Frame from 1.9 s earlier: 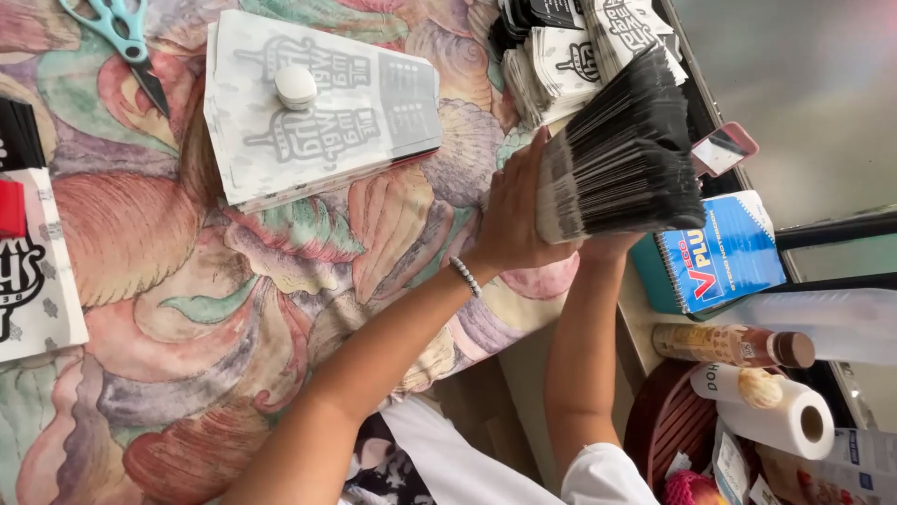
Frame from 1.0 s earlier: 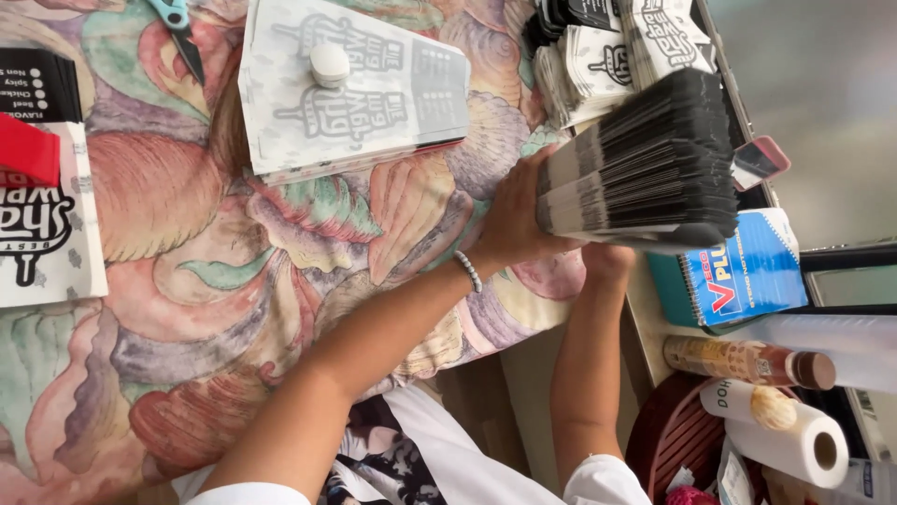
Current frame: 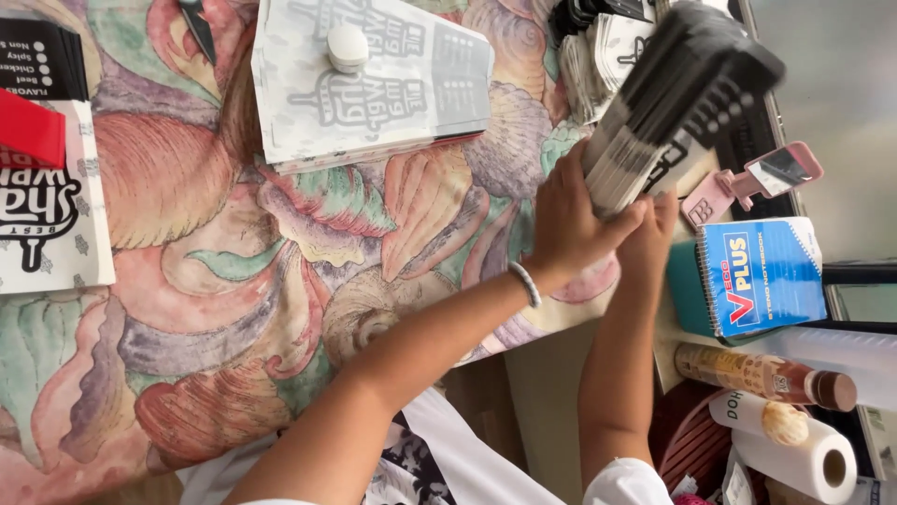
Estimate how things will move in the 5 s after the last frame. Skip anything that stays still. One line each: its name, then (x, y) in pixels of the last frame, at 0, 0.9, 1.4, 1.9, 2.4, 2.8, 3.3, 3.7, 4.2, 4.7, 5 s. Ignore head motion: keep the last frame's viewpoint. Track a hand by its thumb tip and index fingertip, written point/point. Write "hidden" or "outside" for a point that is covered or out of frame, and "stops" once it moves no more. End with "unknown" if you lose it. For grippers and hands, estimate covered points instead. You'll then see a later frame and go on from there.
bundle of folded black-and-white wrappers: (666, 112) (592, 195) stops
small white bottle: (348, 48) (348, 48) (348, 48) (348, 48) (348, 48) (348, 48) (348, 48) (348, 48) (349, 64) (364, 77) (344, 70)
printed white paper wrapper sheet: (367, 77) (367, 77) (367, 77) (367, 77) (367, 77) (367, 58) (363, 51) (358, 56) (364, 46) (378, 13) (384, 29)
left hand: (645, 209)/(588, 142) outside unknown
right hand: (644, 204)/(640, 180) (628, 199)/(664, 161) (469, 183)/(500, 139) (434, 167)/(453, 121) (335, 133)/(324, 126) (334, 116)/(345, 110) (325, 129)/(339, 114) (324, 125)/(331, 124) (336, 71)/(347, 57) (319, 76)/(340, 67) (333, 111)/(355, 87)

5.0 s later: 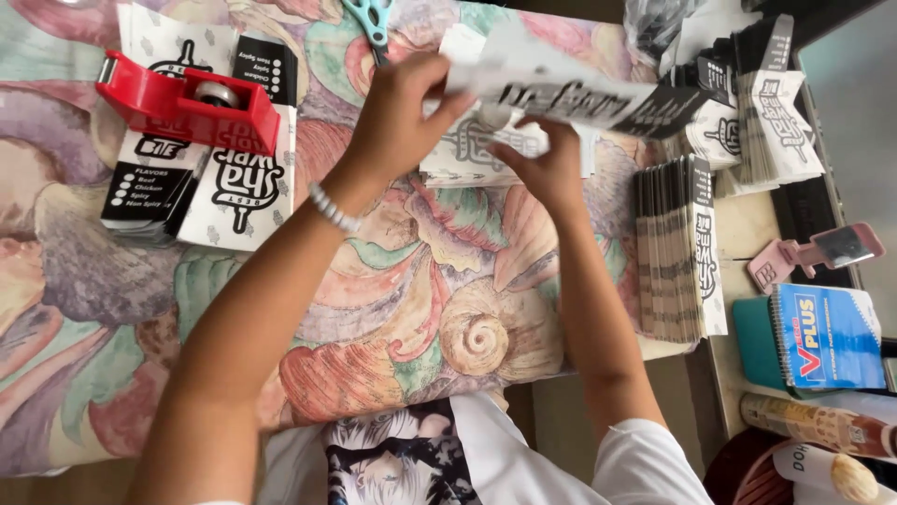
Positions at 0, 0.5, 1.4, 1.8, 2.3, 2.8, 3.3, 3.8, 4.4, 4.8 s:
printed white paper wrapper sheet: (568, 93) (466, 219) (461, 210) (457, 213) (455, 209) (448, 211) (446, 213) (449, 209) (453, 217) (445, 237)
left hand: (470, 94)/(455, 104) (399, 248)/(383, 247) (393, 233)/(375, 254) (391, 235)/(367, 266) (379, 223)/(361, 262) (392, 225)/(387, 241) (389, 222)/(384, 236) (391, 225)/(397, 228) (394, 230)/(398, 240) (385, 248)/(397, 234)
right hand: (493, 147)/(513, 132) (531, 225)/(531, 219) (538, 210)/(549, 183) (533, 213)/(540, 198) (538, 211)/(544, 193) (527, 214)/(541, 182) (522, 216)/(532, 192) (525, 216)/(531, 199) (539, 229)/(565, 161) (449, 188)/(453, 178)

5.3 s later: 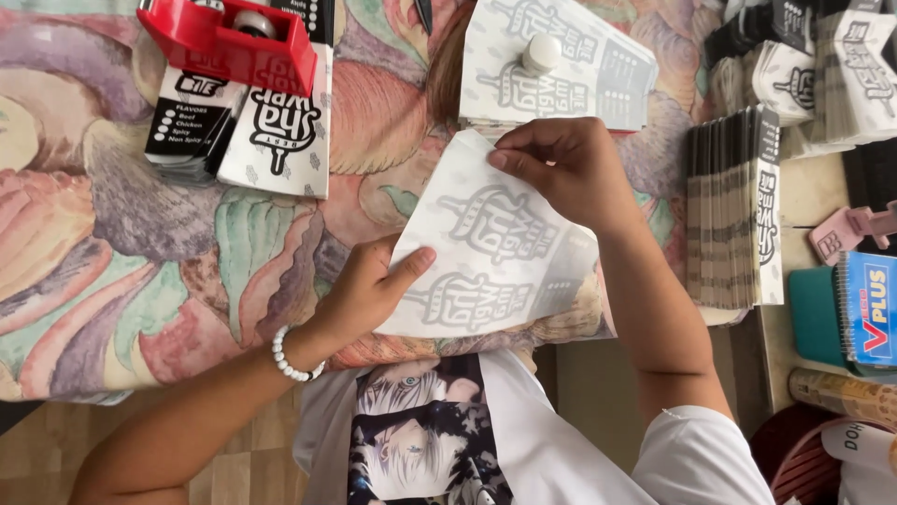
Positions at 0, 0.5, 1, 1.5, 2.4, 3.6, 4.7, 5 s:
left hand: (424, 248)/(420, 251) (421, 235)/(419, 192) (438, 257)/(447, 220) (430, 264)/(448, 213) (429, 267)/(446, 216) (429, 270)/(446, 217) (428, 270)/(453, 228) (427, 269)/(454, 227)
right hand: (494, 161)/(493, 155) (458, 166)/(457, 158) (429, 293)/(432, 225) (426, 294)/(437, 227) (416, 311)/(397, 301) (422, 322)/(384, 313) (549, 309)/(539, 298) (554, 307)/(543, 297)

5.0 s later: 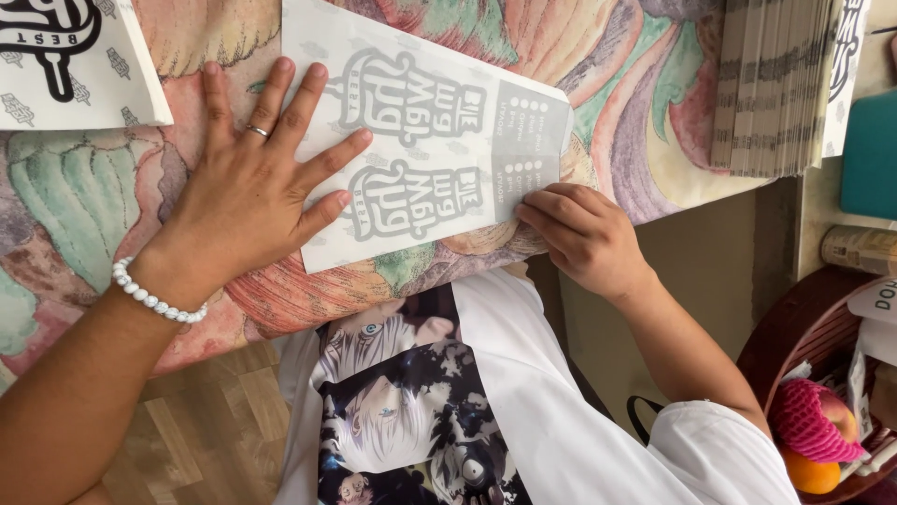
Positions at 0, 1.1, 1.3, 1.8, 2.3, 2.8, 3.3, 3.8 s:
printed white paper wrapper sheet: (418, 144) (418, 144) (418, 144) (417, 149) (394, 145) (399, 150) (413, 152) (418, 146)
left hand: (351, 203)/(377, 132) (352, 201)/(378, 133) (354, 201)/(379, 132) (362, 204)/(378, 133) (359, 206)/(373, 128) (355, 148)/(321, 60) (315, 34)/(292, 21) (301, 10)/(299, 3)
right hand: (536, 216)/(520, 206) (564, 211)/(545, 203) (564, 212)/(545, 203) (409, 130)/(398, 59) (324, 36)/(322, 3) (331, 44)/(322, 6) (339, 38)/(340, 28) (355, 27)/outside

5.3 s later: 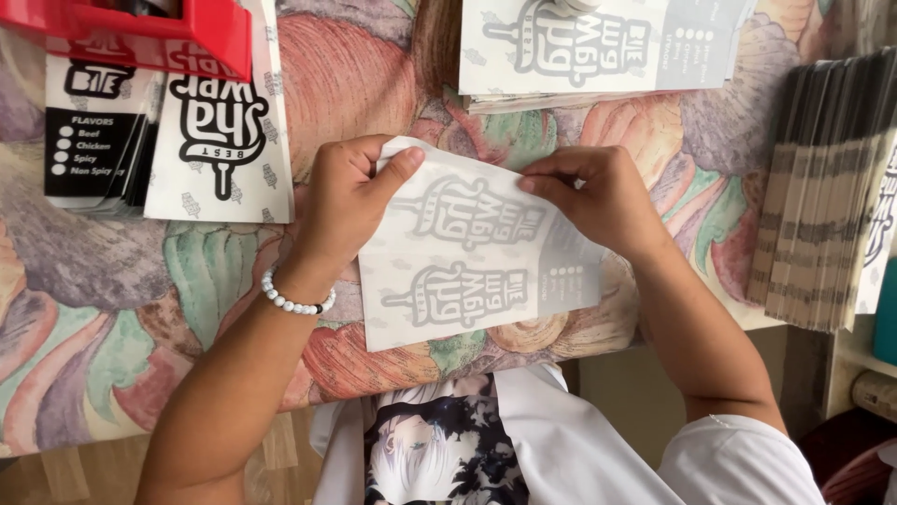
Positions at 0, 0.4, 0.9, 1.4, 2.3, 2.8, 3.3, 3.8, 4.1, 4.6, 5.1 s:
printed white paper wrapper sheet: (474, 247) (480, 248) (476, 241) (472, 249) (464, 251) (465, 247) (472, 246) (470, 246) (471, 246) (475, 240) (489, 230)
left hand: (416, 150)/(412, 185) (418, 150)/(422, 176) (407, 146)/(403, 164) (392, 153)/(375, 179) (383, 151)/(367, 176) (377, 152)/(363, 164) (387, 151)/(377, 161) (387, 150)/(377, 162) (391, 150)/(382, 156) (403, 153)/(390, 148) (417, 149)/(418, 146)
right hand: (524, 182)/(520, 175) (545, 190)/(543, 182) (606, 220)/(627, 164) (618, 222)/(646, 165) (622, 232)/(664, 161) (625, 229)/(676, 152) (624, 231)/(674, 154) (623, 231)/(673, 154) (622, 231)/(672, 154) (621, 225)/(670, 153) (626, 224)/(679, 148)

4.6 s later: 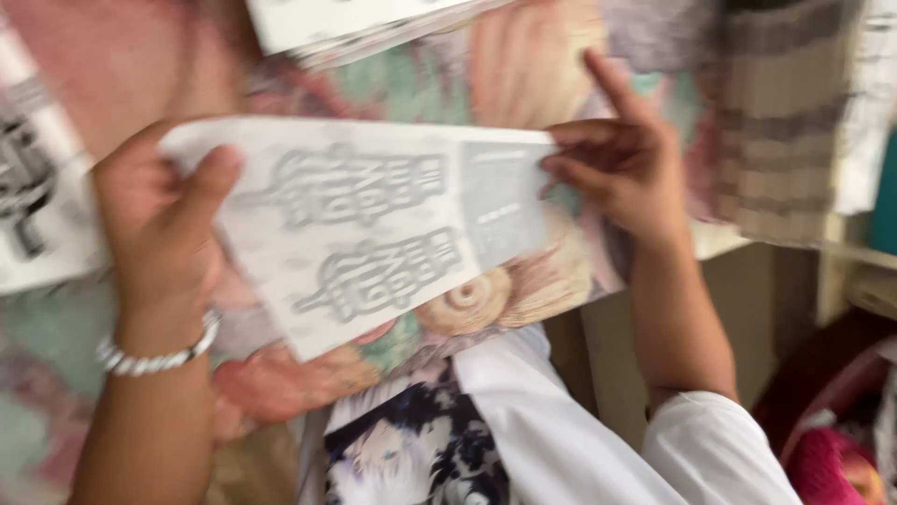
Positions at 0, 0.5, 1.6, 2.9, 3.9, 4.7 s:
printed white paper wrapper sheet: (376, 222) (385, 207) (386, 188) (375, 219) (376, 225) (371, 227)
left hand: (233, 143)/(223, 137) (241, 136)/(250, 129) (392, 315)/(381, 256) (277, 128)/(268, 99) (266, 115)/(245, 106) (228, 106)/(239, 105)
right hand: (547, 165)/(592, 59) (555, 160)/(599, 51) (552, 161)/(598, 51) (358, 159)/(340, 117) (355, 114)/(353, 109) (360, 125)/(355, 123)

